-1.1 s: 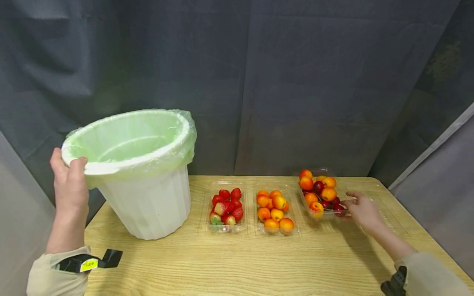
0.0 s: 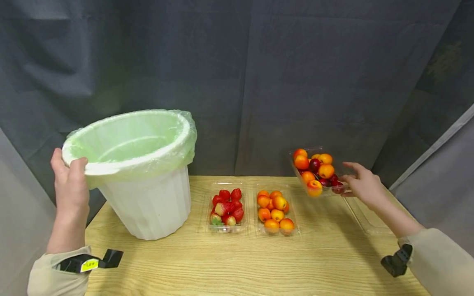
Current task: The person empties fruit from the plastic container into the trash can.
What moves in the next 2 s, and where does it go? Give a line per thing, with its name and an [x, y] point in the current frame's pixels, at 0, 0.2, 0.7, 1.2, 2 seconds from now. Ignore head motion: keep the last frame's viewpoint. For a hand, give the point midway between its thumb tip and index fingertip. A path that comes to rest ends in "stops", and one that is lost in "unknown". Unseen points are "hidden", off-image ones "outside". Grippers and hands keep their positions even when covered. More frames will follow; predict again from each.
clear plastic container for mixed apricots and dark cherries: [317, 173] [315, 168] [308, 159] [297, 150] [280, 138]
right hand: [347, 167] [346, 163] [339, 151] [329, 139] [312, 126]

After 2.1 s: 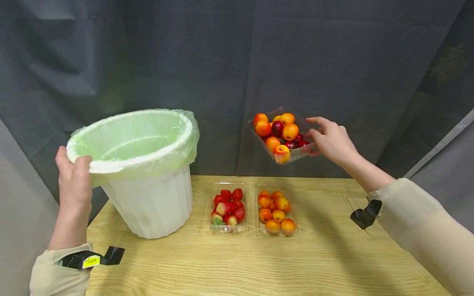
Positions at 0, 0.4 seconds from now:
clear plastic container for mixed apricots and dark cherries: [280, 136] [269, 131]
right hand: [312, 125] [301, 119]

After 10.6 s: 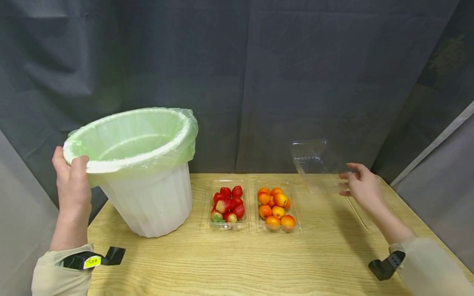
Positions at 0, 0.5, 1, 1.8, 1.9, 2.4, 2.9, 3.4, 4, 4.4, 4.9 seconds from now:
clear plastic container for mixed apricots and dark cherries: [318, 166] [324, 183] [325, 198] [325, 205] stops
right hand: [352, 165] [357, 184] [357, 197] [357, 207] [356, 208] [359, 210] [363, 207] [356, 196] [327, 192] [311, 196] [302, 199]

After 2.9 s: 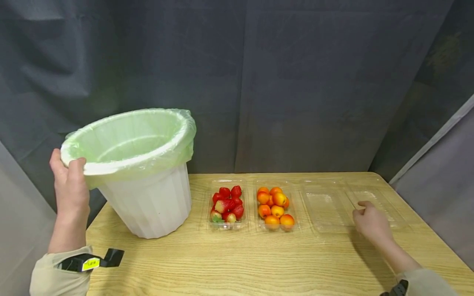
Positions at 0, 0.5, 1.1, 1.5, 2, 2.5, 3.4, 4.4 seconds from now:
right hand: [362, 205] [355, 194] [326, 191] [310, 195] [301, 198] [300, 202] [297, 205] [298, 196]

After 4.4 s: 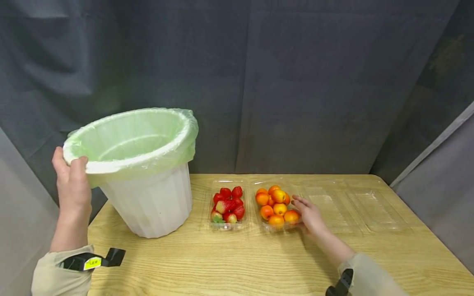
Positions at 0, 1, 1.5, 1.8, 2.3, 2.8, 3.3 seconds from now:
clear plastic container of orange apricots: [276, 206] [274, 183] [268, 174] [264, 166] [258, 157] [252, 147] [238, 134]
right hand: [299, 197] [302, 171] [296, 160] [292, 151] [286, 142] [280, 130] [268, 114]

